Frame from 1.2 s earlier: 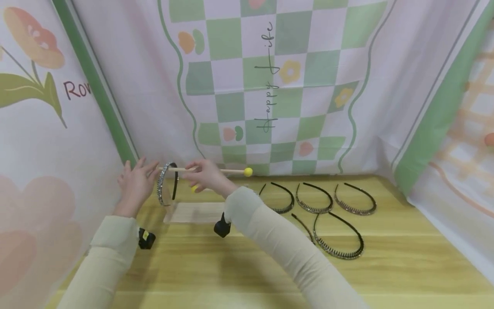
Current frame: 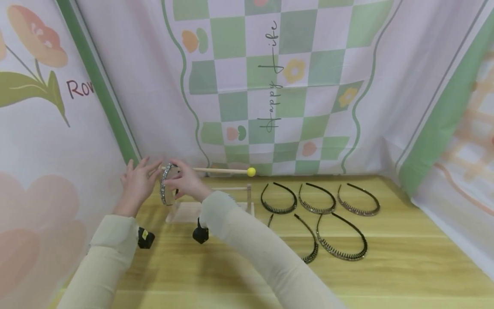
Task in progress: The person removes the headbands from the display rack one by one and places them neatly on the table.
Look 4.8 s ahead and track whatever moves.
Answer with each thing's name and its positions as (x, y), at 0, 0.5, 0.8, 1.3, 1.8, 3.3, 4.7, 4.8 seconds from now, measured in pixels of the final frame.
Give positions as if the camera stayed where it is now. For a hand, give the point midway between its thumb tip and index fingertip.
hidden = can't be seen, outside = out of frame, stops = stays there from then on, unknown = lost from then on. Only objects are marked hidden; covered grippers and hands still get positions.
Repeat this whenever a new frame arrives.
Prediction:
black headband with silver rhinestones: (168, 182) (168, 183) (170, 183) (175, 176) (192, 170) (252, 155) (347, 171) (353, 175)
right hand: (176, 170) (176, 170) (178, 170) (186, 165) (203, 156) (269, 142) (367, 161) (375, 164)

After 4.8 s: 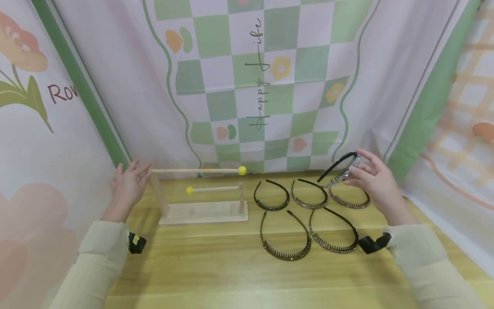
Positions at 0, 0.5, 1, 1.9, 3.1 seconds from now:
black headband with silver rhinestones: (341, 170) (365, 187) (377, 207) (379, 226) (381, 230)
right hand: (361, 158) (386, 176) (398, 198) (396, 243) (390, 215)

